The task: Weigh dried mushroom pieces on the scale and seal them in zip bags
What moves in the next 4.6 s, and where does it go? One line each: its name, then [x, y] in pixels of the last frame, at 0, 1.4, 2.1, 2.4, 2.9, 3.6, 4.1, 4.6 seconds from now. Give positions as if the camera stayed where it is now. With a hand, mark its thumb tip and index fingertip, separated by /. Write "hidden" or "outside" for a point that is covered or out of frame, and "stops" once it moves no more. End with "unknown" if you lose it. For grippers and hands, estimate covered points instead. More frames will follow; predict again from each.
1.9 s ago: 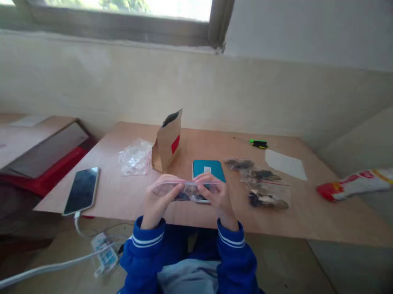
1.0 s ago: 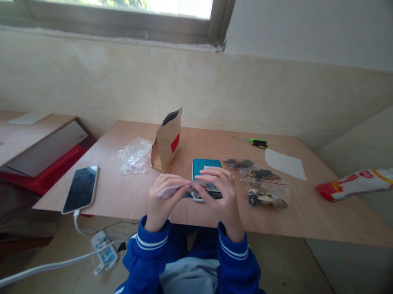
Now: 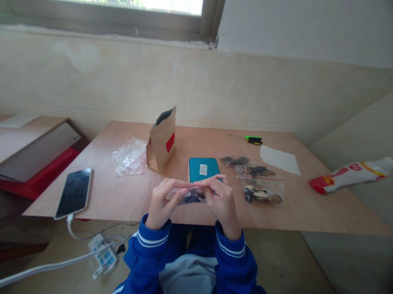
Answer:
clear zip bag of dried mushrooms: [192, 194] [256, 180] [259, 178] [262, 176] stops
brown paper pouch with red label: [161, 141] [161, 141] [161, 141] [164, 136] [166, 157] [173, 163] [168, 159] [175, 156]
left hand: [186, 188]/[192, 187] [158, 169]/[173, 169] [157, 150]/[162, 143] [165, 131]/[166, 122] [166, 166]/[174, 163] [180, 183]/[190, 183] [172, 177]/[174, 161] [169, 166]/[172, 153]
right hand: [202, 181]/[193, 188] [272, 172]/[272, 169] [249, 174]/[258, 166] [237, 171]/[240, 154] [180, 153]/[175, 158] [175, 179]/[166, 169] [177, 172]/[162, 172] [224, 171]/[215, 160]

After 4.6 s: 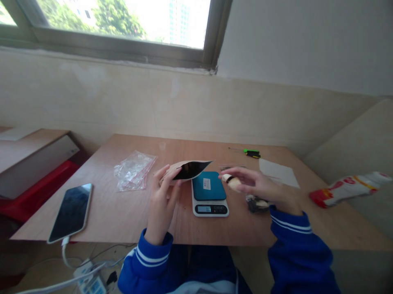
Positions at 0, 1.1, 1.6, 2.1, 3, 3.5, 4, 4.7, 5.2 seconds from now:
brown paper pouch with red label: [183, 171] [178, 174] [179, 175] [176, 173] [178, 166] [176, 166] [181, 170] [173, 169] [175, 176]
pale dried mushroom piece: [233, 182] hidden hidden hidden [201, 179] stops
left hand: [177, 182]/[180, 169] [181, 192]/[186, 190] [190, 200]/[199, 198] [185, 195]/[190, 181] [172, 180]/[174, 167] [168, 180]/[170, 169] [173, 183]/[177, 174] [170, 182]/[175, 178] [188, 194]/[196, 191]
right hand: [232, 187]/[221, 175] [185, 184]/[177, 191] [180, 194]/[171, 186] [181, 186]/[170, 185] [216, 179]/[207, 173] [216, 183]/[209, 172] [220, 157]/[208, 152] [187, 176]/[167, 184] [175, 195]/[162, 184]

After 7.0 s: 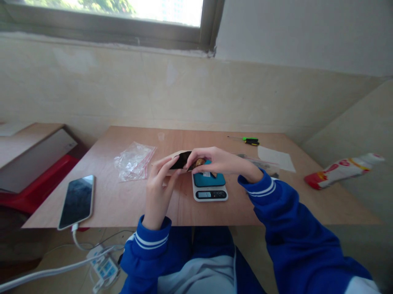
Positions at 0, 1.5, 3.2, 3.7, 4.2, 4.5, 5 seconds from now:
brown paper pouch with red label: [177, 161] [179, 151] [173, 163] [172, 160] [170, 160] [172, 160] [179, 157]
dark narrow dried mushroom piece: [198, 163] [203, 177] stops
left hand: [178, 172]/[179, 158] [169, 158]/[169, 147] [182, 176]/[191, 174] [181, 173]/[178, 158] [179, 171]/[177, 157] [179, 170]/[179, 156] [176, 165]/[176, 153]
right hand: [191, 174]/[186, 169] [211, 162]/[209, 158] [173, 174]/[160, 166] unknown

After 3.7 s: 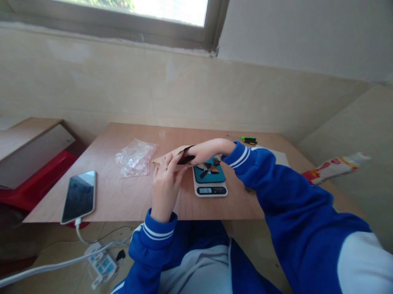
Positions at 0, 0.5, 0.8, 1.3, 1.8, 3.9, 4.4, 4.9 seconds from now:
brown paper pouch with red label: [176, 156] [175, 156] [177, 155] [184, 152] [186, 151] [179, 160] [174, 159] [181, 157]
small dark dried mushroom piece: hidden hidden hidden [203, 142] [215, 176] hidden hidden [213, 175]
left hand: [184, 168]/[182, 154] [183, 166]/[181, 153] [183, 165]/[183, 152] [180, 160]/[180, 149] [179, 158]/[179, 148] [185, 175]/[188, 174] [178, 170]/[182, 172] [177, 168]/[180, 169]

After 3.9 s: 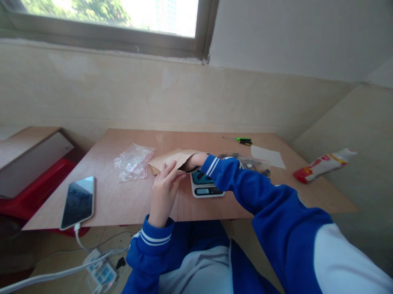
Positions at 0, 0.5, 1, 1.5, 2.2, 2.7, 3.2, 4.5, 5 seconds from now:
brown paper pouch with red label: [176, 162] [171, 161] [177, 158] [177, 158] [172, 157] [175, 159] [173, 158] [177, 154] [176, 151]
large tan dried mushroom piece: hidden hidden hidden hidden hidden hidden hidden [194, 150] [201, 165]
dark round dried mushroom piece: hidden hidden hidden hidden hidden hidden hidden [201, 146] [206, 161]
left hand: [181, 176]/[185, 175] [175, 172]/[178, 173] [173, 169]/[176, 170] [173, 169]/[175, 171] [177, 169]/[181, 170] [182, 176]/[186, 174] [181, 174]/[181, 162] [178, 164]/[177, 153] [170, 158]/[169, 150]
right hand: [169, 168]/[159, 165] [189, 164]/[184, 169] [210, 163]/[209, 160] [211, 153]/[207, 150] [178, 162]/[170, 166] [166, 171]/[159, 169] unknown

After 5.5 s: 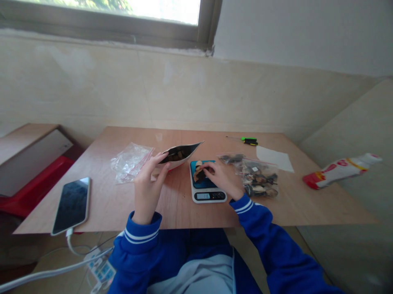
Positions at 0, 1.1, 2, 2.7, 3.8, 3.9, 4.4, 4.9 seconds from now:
dark round dried mushroom piece: [202, 174] hidden hidden [209, 178] [228, 172] [225, 171] [222, 173] [220, 174]
left hand: [168, 165]/[168, 154] [170, 167]/[171, 156] [171, 169]/[173, 157] [171, 169]/[174, 158] [171, 170]/[174, 161] [172, 170]/[174, 161] stops
right hand: [205, 170]/[200, 169] [210, 188]/[199, 185] [211, 184]/[199, 177] [212, 179]/[202, 173] [230, 166]/[229, 163] [228, 166]/[228, 164] [224, 168]/[224, 167] [222, 166]/[221, 166]

